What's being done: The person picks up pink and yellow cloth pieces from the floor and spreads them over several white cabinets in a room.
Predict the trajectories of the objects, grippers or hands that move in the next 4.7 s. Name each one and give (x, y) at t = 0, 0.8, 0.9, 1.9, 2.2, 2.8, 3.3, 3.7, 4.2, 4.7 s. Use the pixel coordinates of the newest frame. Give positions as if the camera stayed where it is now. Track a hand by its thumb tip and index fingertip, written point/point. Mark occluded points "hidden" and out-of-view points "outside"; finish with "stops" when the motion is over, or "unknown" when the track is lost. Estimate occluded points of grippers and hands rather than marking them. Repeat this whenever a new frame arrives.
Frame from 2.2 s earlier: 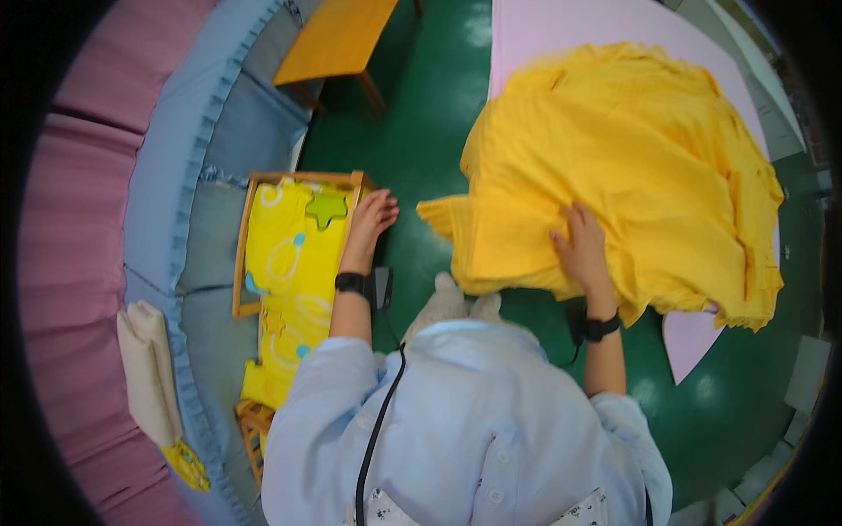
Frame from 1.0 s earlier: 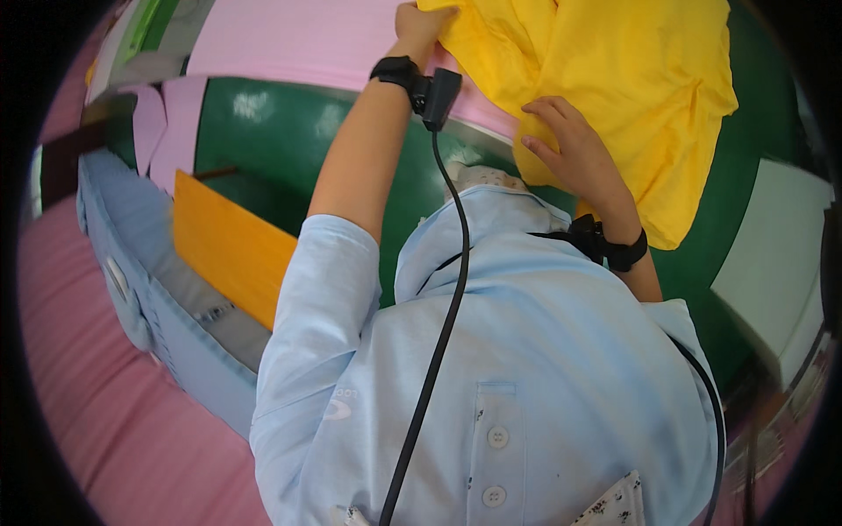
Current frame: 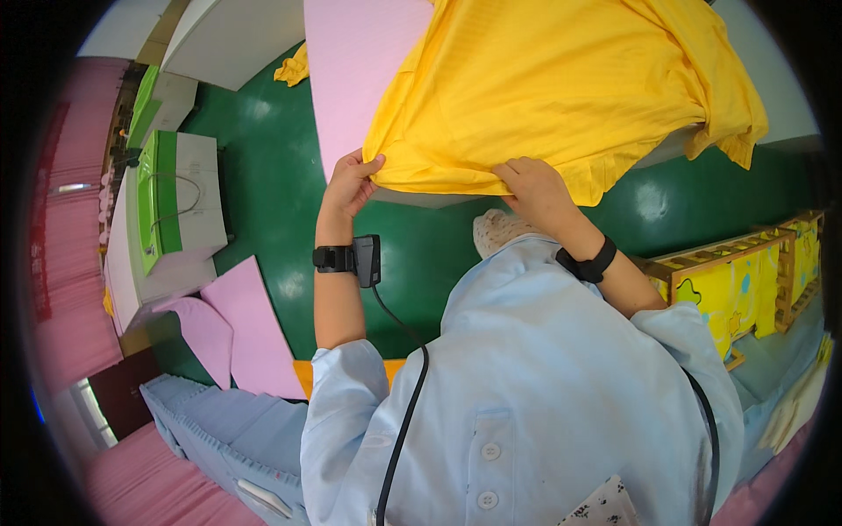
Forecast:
yellow ruffled sheet: (559, 72) (372, 79) (370, 85) (420, 54) (421, 58) (439, 23) (449, 15) outside outside outside
pink cloth pad: (355, 59) (355, 59) (355, 59) (355, 59) (355, 59) (355, 59) (355, 59) (355, 59) (355, 59) outside
left hand: (381, 156)/(387, 151) (297, 154)/(307, 149) (303, 153)/(312, 149) (316, 149)/(330, 134) (322, 152)/(335, 136) (325, 138)/(334, 131) (283, 77)/(288, 77) (299, 13)/(303, 13) outside outside
right hand: (508, 193)/(501, 176) (374, 223)/(367, 220) (369, 227)/(364, 224) (403, 195)/(401, 191) (409, 190)/(410, 188) (428, 171)/(423, 186) (348, 144)/(361, 143) (341, 86)/(352, 88) (384, 5)/(407, 3) outside

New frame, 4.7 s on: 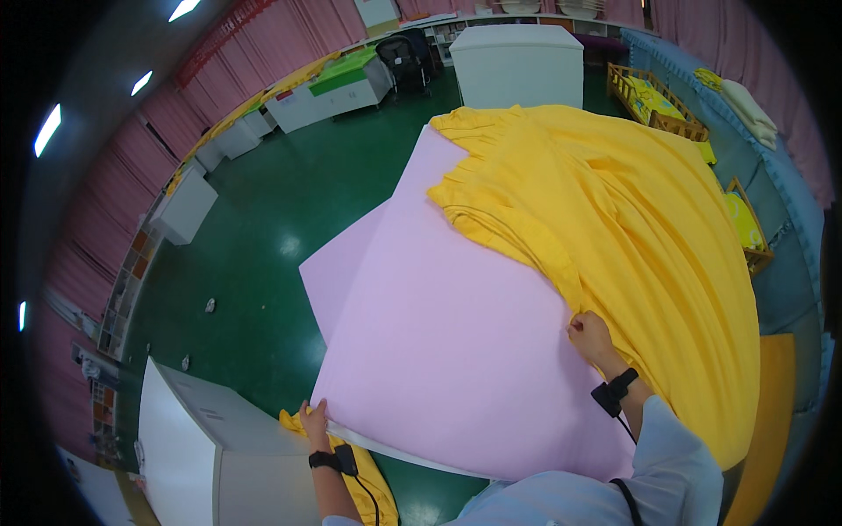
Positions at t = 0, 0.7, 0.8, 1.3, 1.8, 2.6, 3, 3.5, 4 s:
yellow ruffled sheet: (625, 224) (631, 260) (632, 280) (628, 298) (596, 294) (567, 313) (567, 312) (602, 307) (602, 307)
pink cloth pad: (460, 335) (432, 355) (425, 351) (412, 255) (412, 255) (412, 255) (412, 255) (412, 255) hidden
left hand: (323, 397)/(317, 396) (371, 451)/(364, 451) (371, 448)/(363, 450) (473, 359)/(447, 326) (378, 367)/(388, 350) (346, 419)/(364, 414) (359, 427)/(375, 421) (356, 409)/(351, 403) (533, 444)/(530, 420)
right hand: (566, 331)/(573, 332) (509, 450)/(503, 440) (490, 497)/(477, 491) (491, 511)/(480, 503) (497, 517)/(489, 509) outside outside outside outside

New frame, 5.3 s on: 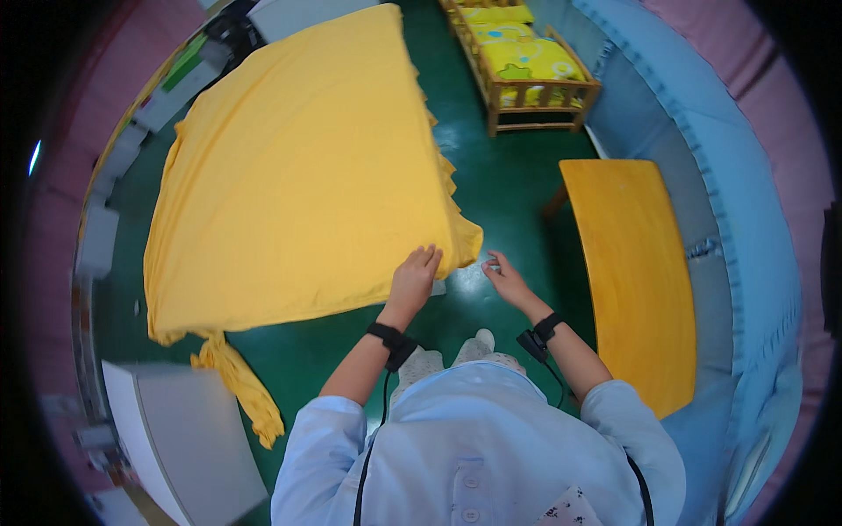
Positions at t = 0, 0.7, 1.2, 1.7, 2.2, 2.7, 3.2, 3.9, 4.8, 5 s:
yellow ruffled sheet: (309, 178) (315, 169) (318, 179) (319, 165) (319, 165) (319, 165) (319, 165) (177, 207) (327, 167) (327, 167)
left hand: (427, 275)/(436, 259) (338, 293)/(346, 284) (334, 310)/(340, 299) (286, 338)/(278, 342) (240, 385)/(206, 379) (194, 372)/(171, 369) (169, 368)/(163, 366) (175, 287)/(176, 286) (156, 269)/(158, 269) (155, 250)/(157, 251)
right hand: (483, 263)/(486, 254) (466, 241)/(468, 237) (464, 220)/(469, 214) (482, 208)/(497, 191) (349, 306)/(344, 265) (257, 315)/(247, 281) (180, 312)/(176, 288) (171, 296)/(172, 272) (171, 293)/(176, 264) (175, 263)/(178, 243)

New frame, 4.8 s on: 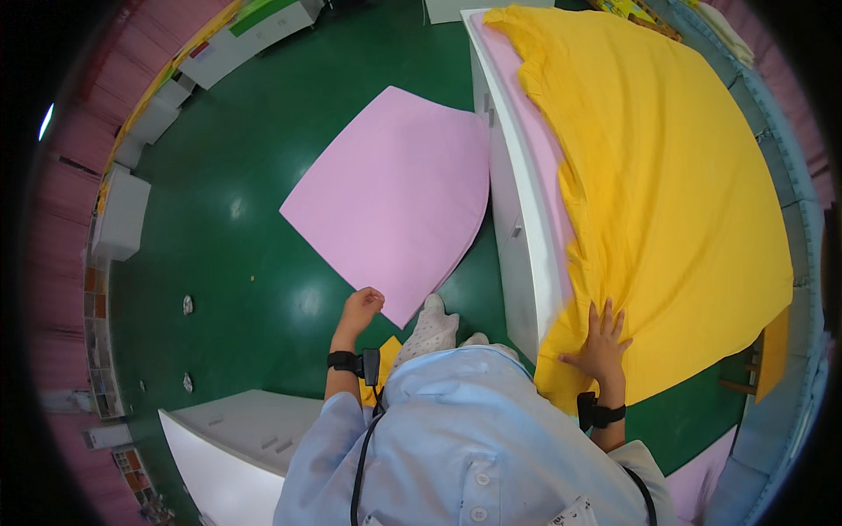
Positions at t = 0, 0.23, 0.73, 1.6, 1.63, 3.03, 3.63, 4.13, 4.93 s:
yellow ruffled sheet: (664, 191) (664, 191) (664, 191) (646, 169) (647, 169) (634, 163) (628, 155) (624, 147) (630, 152)
left hand: (378, 300)/(381, 301) (365, 260)/(365, 261) (373, 137)/(372, 137) (495, 44)/(503, 39) (493, 43)/(501, 39) (496, 36)/(489, 35) (470, 40)/(482, 40) (465, 45)/(477, 46) (463, 63)/(472, 68)
right hand: (565, 359)/(593, 305) (564, 300)/(596, 265) (553, 230)/(576, 200) (576, 170)/(601, 167) (578, 172)/(600, 167) (583, 310)/(571, 305) (582, 330)/(583, 323) (588, 319)/(589, 316) (550, 327)/(551, 325)

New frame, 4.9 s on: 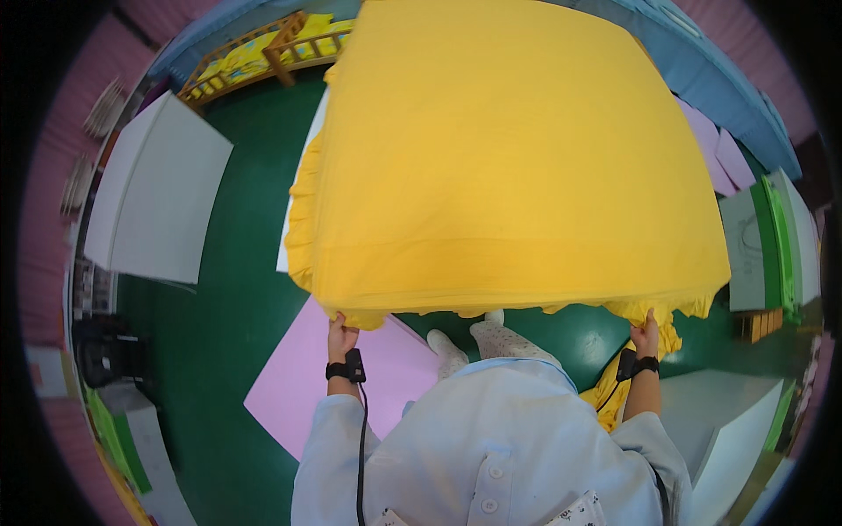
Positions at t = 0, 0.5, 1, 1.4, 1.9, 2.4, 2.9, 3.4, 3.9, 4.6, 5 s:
yellow ruffled sheet: (500, 151) (541, 163) (582, 174) (577, 171) (542, 154) (531, 159) (520, 138) (547, 133) (523, 150) stops
left hand: (338, 310)/(342, 298) (351, 314)/(359, 295) (430, 305)/(430, 293) (422, 307)/(412, 302) (397, 335)/(383, 340) (379, 272)/(375, 272) (360, 265)/(352, 269) (370, 275)/(347, 257) (457, 241)/(437, 215) (407, 442)/(403, 438) (449, 498)/(450, 492)
right hand: (651, 309)/(644, 305) (685, 302)/(670, 295) (710, 285)/(699, 285) (698, 285)/(694, 278) (718, 263)/(705, 260) (709, 271)/(706, 270) (701, 270)/(701, 269) (691, 268)/(704, 261) (654, 258)/(667, 240) (629, 237)/(640, 216) (547, 266)/(542, 247)

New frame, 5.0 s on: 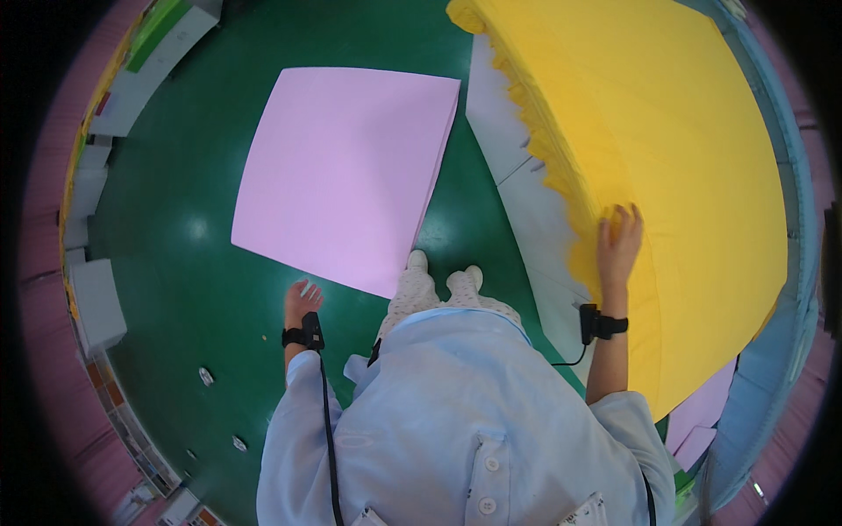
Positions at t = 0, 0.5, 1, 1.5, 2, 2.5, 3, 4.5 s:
pink cloth pad: (349, 171) (349, 171) (360, 162) (358, 170) (334, 162) (287, 165) (267, 154) (231, 13)
left hand: (305, 282)/(311, 281) (326, 296)/(329, 296) (362, 289)/(364, 295) (350, 284)/(348, 291) (279, 226)/(275, 229) (187, 157)/(181, 152) (160, 98)/(155, 91) unknown
right hand: (603, 220)/(616, 205) (501, 202)/(506, 195) (447, 189)/(457, 183) (433, 176)/(434, 177) (411, 157)/(413, 158) (390, 147)/(401, 149) (357, 114)/(373, 118) outside

